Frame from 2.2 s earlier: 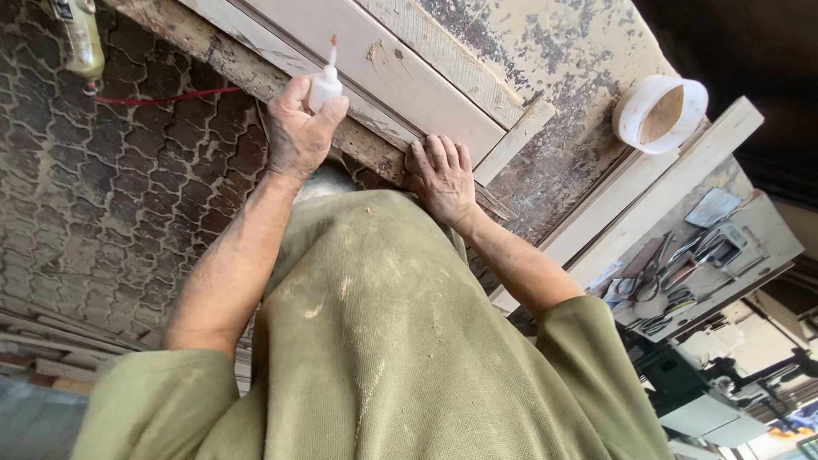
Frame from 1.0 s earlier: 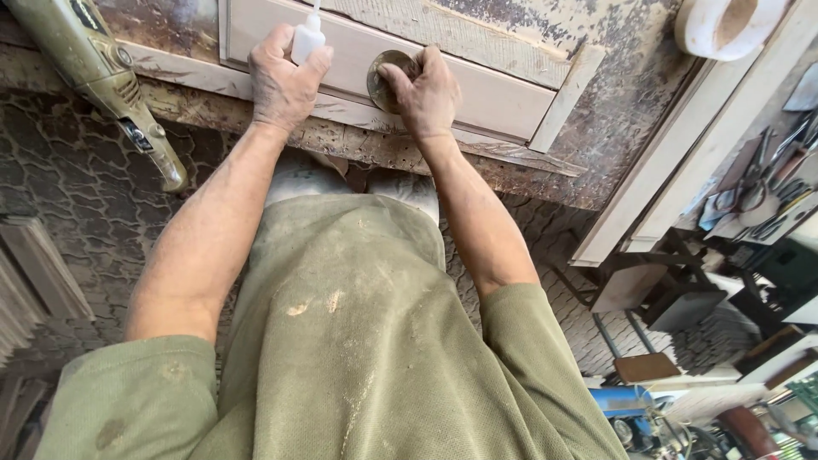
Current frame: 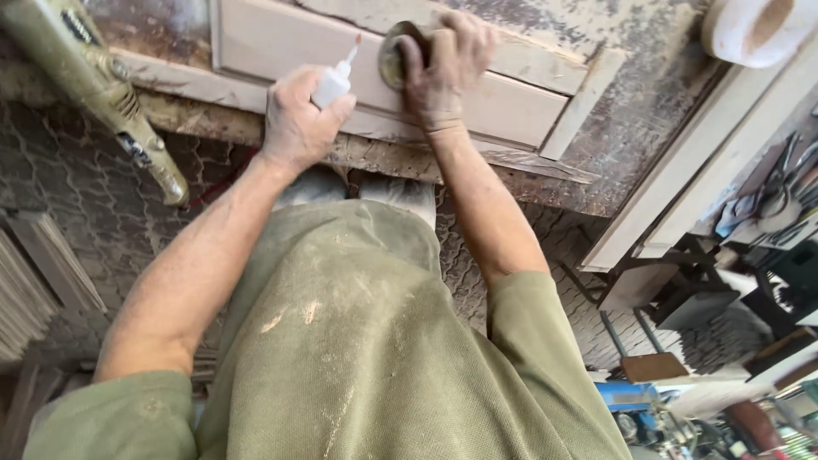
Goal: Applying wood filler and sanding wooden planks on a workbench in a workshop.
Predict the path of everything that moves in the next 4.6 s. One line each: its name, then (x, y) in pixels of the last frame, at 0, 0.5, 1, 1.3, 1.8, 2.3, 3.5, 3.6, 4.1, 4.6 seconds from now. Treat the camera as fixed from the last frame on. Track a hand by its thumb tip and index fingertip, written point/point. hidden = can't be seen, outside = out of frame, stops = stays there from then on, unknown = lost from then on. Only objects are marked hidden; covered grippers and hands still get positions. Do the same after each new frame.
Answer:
small white glue bottle: (332, 84) (345, 84) (344, 77) (346, 73) (355, 72) (274, 76) (293, 98) (303, 101) (331, 113) (312, 90)
round sanding disc: (405, 56) (499, 60) (502, 57) (506, 56) (510, 52) (446, 57) (559, 89) (607, 118) (590, 156) (580, 161)
left hand: (344, 88)/(322, 109) (345, 91)/(339, 110) (344, 86)/(336, 104) (346, 83)/(340, 100) (356, 81)/(348, 100) (287, 78)/(273, 108) (308, 111)/(300, 101) (326, 112)/(311, 101) (349, 127)/(334, 129) (330, 104)/(321, 112)
right hand: (403, 33)/(425, 40) (504, 39)/(519, 54) (504, 34)/(522, 49) (509, 34)/(525, 49) (515, 31)/(529, 45) (450, 29)/(466, 34) (572, 59)/(583, 81) (619, 100)/(630, 117) (606, 156)/(600, 172) (594, 163)/(593, 174)

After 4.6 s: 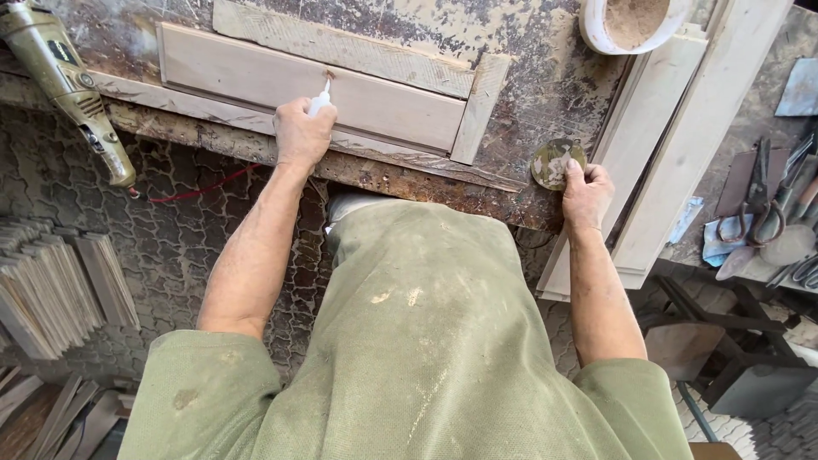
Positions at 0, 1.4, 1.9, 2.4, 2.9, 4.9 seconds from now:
small white glue bottle: (320, 103) (517, 147) stops
round sanding disc: (559, 165) (542, 127) (542, 127) (542, 127) (587, 114) (356, 108)
left hand: (333, 114)/(327, 123) (350, 205)/(334, 191) (325, 213)/(317, 216) (319, 222)/(312, 224) (327, 193)/(315, 191) unknown
right hand: (568, 161)/(570, 172) (586, 93)/(588, 87) (603, 19)/(600, 29) (353, 100)/(349, 95) (582, 121)/(584, 79) (378, 111)/(389, 106)

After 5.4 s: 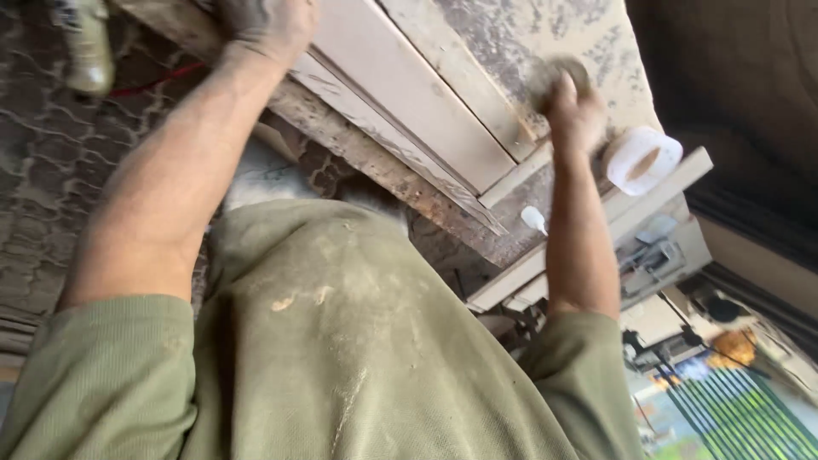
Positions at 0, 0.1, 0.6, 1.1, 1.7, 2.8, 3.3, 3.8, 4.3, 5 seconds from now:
round sanding disc: (559, 84) (569, 129) (666, 203) stops
olive green angle grinder sander: (84, 38) (84, 38) outside (330, 105) (298, 127) (407, 102) (377, 41) (507, 195) (362, 50) (503, 217)
right hand: (557, 81)/(558, 76) (576, 117)/(586, 126) (420, 165)/(435, 142) (343, 250)/(339, 204) (339, 258)/(340, 204) (478, 197)/(514, 170) (488, 193)/(515, 175) (557, 215)/(580, 209) (560, 196)/(570, 188) (568, 167)/(566, 177)

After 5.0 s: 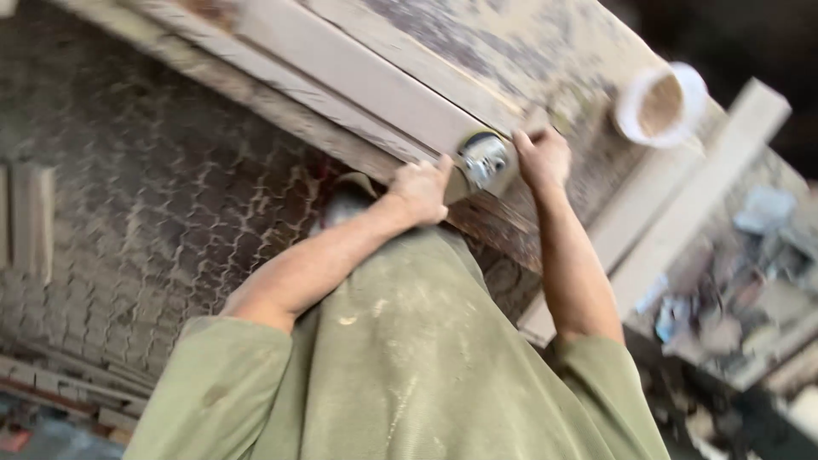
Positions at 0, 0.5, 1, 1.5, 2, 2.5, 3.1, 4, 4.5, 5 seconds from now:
olive green angle grinder sander: (460, 179) (223, 77) (465, 188) (257, 91) (464, 192) (272, 121) (446, 193) (201, 233) (264, 298) (288, 315)
beveled wooden plank: (364, 84) (364, 84) (364, 84) (364, 84) (364, 84) (364, 84) (364, 84) (332, 130) (277, 41) outside
left hand: (427, 200)/(425, 162) (256, 108)/(196, 75) (441, 213)/(439, 178) (280, 120)/(238, 92) (429, 207)/(433, 185) (287, 153)/(247, 121) (422, 221)/(418, 186) (230, 246)/(202, 229) (265, 289)/(272, 293) (289, 309)/(293, 318)
right hand: (516, 135)/(522, 146) (496, 146)/(511, 155) (512, 149)/(528, 159) (511, 141)/(520, 154) (515, 136)/(525, 148) (509, 142)/(524, 150) (514, 147)/(530, 157) (344, 63)/(365, 22) (407, 40)/(419, 33) outside

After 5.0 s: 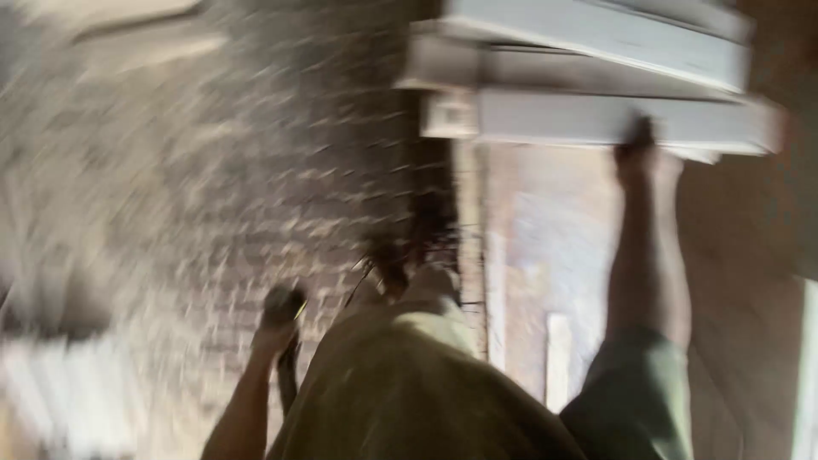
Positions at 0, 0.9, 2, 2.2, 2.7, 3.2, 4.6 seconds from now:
olive green angle grinder sander: (284, 326) (313, 220) (330, 216) (323, 206) (389, 157) (474, 123) (484, 169)
beveled wooden plank: hidden hidden (543, 239) (525, 191) (517, 222) (501, 212) (501, 212)
left hand: (293, 326)/(281, 328) (323, 228)/(310, 222) (351, 234)/(319, 218) (343, 228)/(313, 211) (391, 187)/(378, 154) (467, 149)/(466, 112) (472, 192)/(480, 149)
right hand: (650, 117)/(624, 128) (499, 411)/(513, 420) (512, 307)/(551, 294) (506, 264)/(543, 242) (508, 297)/(540, 283) (488, 313)/(518, 305) (536, 314)/(539, 315)

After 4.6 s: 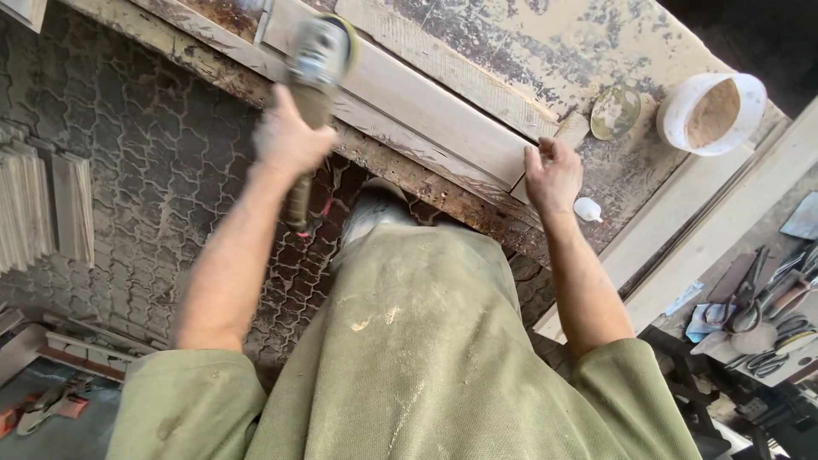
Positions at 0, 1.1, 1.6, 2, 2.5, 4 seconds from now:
olive green angle grinder sander: (311, 102) (358, 126) (388, 147) (444, 182) (288, 103) (423, 174)
left hand: (325, 135)/(287, 92) (360, 162)/(331, 124) (382, 180)/(356, 133) (422, 211)/(416, 179) (302, 132)/(259, 95) (406, 210)/(394, 164)
right hand: (529, 149)/(537, 145) (524, 146)/(539, 140) (531, 149)/(545, 147) (531, 145)/(543, 140) (522, 134)/(536, 140) (532, 128)/(544, 126)

